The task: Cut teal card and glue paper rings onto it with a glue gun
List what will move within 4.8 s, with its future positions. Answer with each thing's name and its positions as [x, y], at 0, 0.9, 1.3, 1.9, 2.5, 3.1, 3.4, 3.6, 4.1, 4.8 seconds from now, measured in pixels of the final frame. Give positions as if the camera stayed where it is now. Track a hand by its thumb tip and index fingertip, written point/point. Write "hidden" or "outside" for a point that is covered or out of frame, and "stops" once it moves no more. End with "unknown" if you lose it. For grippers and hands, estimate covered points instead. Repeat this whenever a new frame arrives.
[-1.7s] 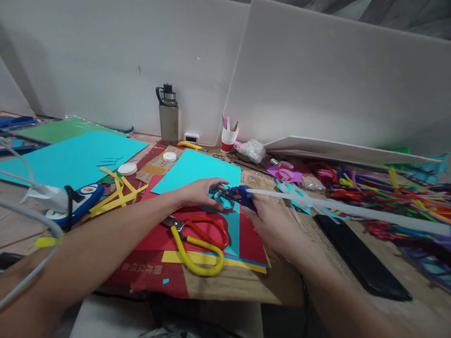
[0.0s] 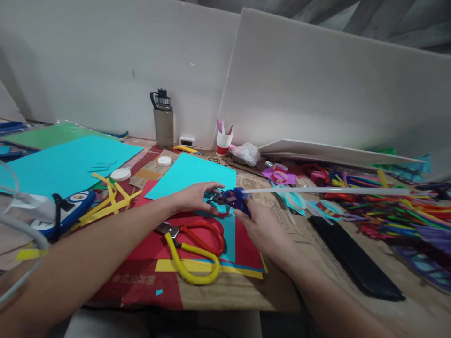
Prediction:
blue hot glue gun with glue stick: [236, 198] [236, 199] [240, 197] stops
left hand: [219, 215]/[226, 187] [219, 215]/[226, 187] [219, 214]/[226, 187] [219, 215]/[226, 187] [219, 214]/[226, 187] [220, 215]/[227, 187] [220, 214]/[227, 187] [220, 216]/[228, 186] [186, 176]/[179, 167] [184, 177]/[174, 166]
right hand: [237, 209]/[237, 212] [237, 209]/[234, 209] [240, 207]/[238, 208] [239, 208]/[239, 210] [240, 208]/[238, 209] [243, 212]/[239, 205] [246, 209]/[241, 201] [247, 209]/[243, 203] [246, 210]/[242, 207] [245, 209]/[239, 204]

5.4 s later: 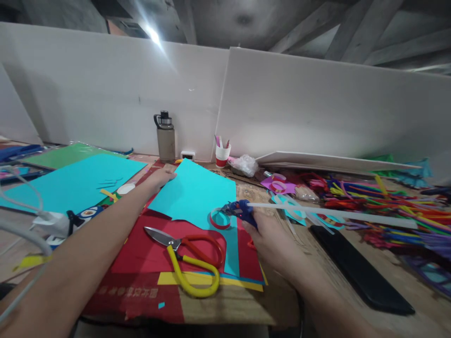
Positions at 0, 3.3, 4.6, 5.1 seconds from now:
blue hot glue gun with glue stick: [242, 209] [229, 195] [240, 198] [239, 199]
teal card sheet with curved cut edge: [195, 194] [178, 202] [183, 200] [184, 198]
left hand: [179, 175]/[176, 177] [151, 191]/[145, 196] [202, 227]/[202, 196] [206, 209]/[203, 190]
right hand: [245, 218]/[242, 217] [233, 204]/[230, 201] [243, 208]/[241, 205] [241, 208]/[238, 205]

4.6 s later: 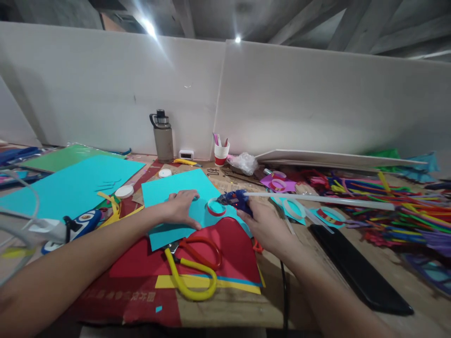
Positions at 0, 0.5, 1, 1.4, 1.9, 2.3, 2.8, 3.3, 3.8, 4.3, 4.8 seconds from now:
teal card sheet with curved cut edge: [180, 202] [181, 200] [170, 200] stops
left hand: [200, 229]/[200, 197] [204, 211]/[201, 191] [211, 209]/[218, 193] [215, 212]/[222, 195] [217, 215]/[223, 200] stops

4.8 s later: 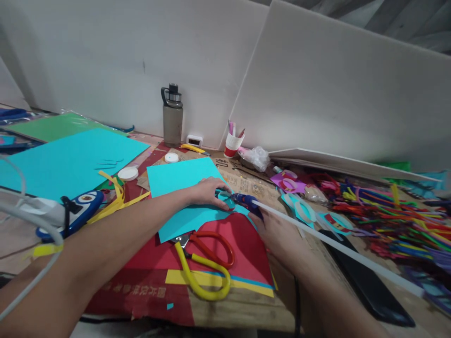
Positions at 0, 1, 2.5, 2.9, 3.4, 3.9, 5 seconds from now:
blue hot glue gun with glue stick: [247, 202] [251, 201] [257, 202] [261, 202] [260, 199] [255, 200] [249, 201]
left hand: [230, 211]/[232, 195] [238, 192]/[239, 181] [275, 196]/[284, 189] [280, 201]/[276, 201] [265, 184]/[268, 174] [230, 209]/[237, 182] [231, 210]/[236, 182]

